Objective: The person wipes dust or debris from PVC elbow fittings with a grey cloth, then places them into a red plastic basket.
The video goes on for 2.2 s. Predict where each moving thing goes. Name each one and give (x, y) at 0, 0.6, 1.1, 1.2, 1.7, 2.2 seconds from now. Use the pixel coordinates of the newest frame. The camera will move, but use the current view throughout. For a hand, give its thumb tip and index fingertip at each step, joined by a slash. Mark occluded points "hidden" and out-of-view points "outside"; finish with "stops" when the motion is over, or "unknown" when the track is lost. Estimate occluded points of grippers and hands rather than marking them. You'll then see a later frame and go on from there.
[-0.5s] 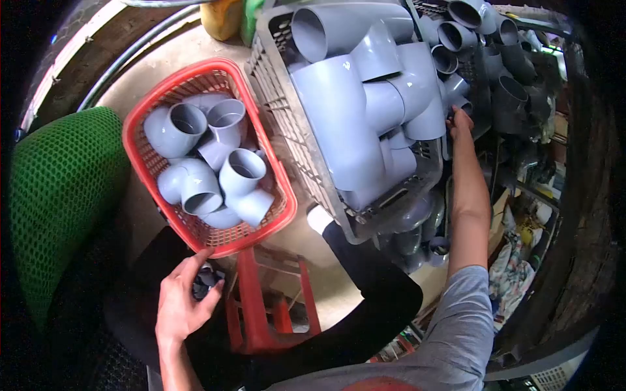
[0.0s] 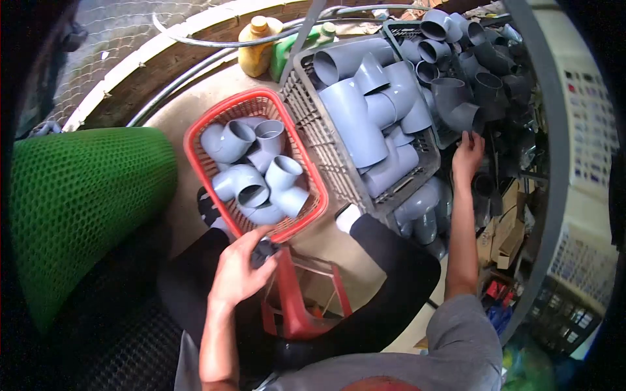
dark grey cloth: (263, 252) (284, 339) (289, 352) (293, 349) (319, 362) (356, 389)
grey PVC elbow fitting: (455, 106) (302, 330) (342, 346) (339, 335) (360, 327) (370, 346)
left hand: (276, 257)/(270, 229) (281, 339)/(283, 289) (312, 358)/(304, 325) (301, 351)/(305, 317) (329, 364)/(323, 341) (352, 389)/(368, 385)
right hand: (464, 133)/(469, 133) (348, 368)/(350, 362) (377, 350)/(341, 330) (364, 343)/(347, 313) (362, 340)/(380, 302) (405, 352)/(368, 325)

